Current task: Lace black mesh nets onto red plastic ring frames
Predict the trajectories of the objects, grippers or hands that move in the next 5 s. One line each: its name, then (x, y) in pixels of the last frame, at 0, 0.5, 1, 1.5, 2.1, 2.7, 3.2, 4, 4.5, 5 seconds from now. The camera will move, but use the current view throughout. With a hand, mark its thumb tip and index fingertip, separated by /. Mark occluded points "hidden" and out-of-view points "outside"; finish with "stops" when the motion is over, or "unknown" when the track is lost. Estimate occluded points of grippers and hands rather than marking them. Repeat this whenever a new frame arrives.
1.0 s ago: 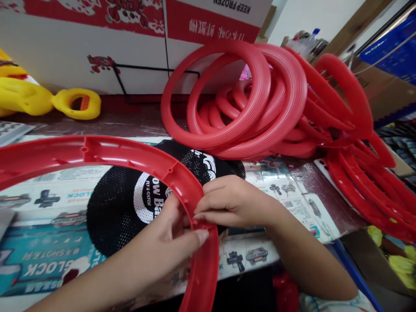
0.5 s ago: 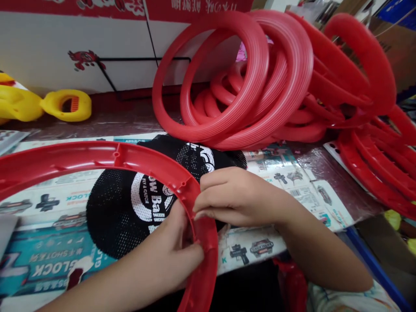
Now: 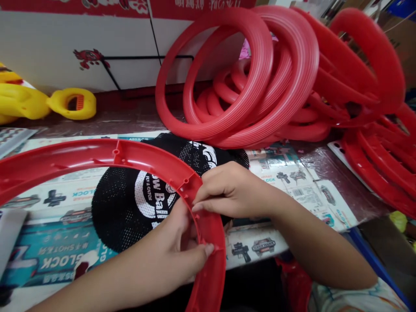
left hand: (221, 234)/(216, 204) (210, 208)/(203, 193) (217, 237)/(217, 207) (221, 244)/(219, 213) (215, 219)/(210, 205) (219, 237)/(216, 218) (212, 235)/(210, 208) (219, 241)/(219, 213) (213, 230)/(216, 208) (213, 244)/(218, 218)
right hand: (194, 206)/(194, 210) (194, 204)/(193, 210) (201, 208)/(196, 218) (199, 211)/(200, 218) (194, 212)/(199, 213) (202, 221)/(206, 225) (204, 209)/(203, 213) (201, 210)/(202, 214) (205, 205)/(204, 209) (205, 206)/(204, 215)

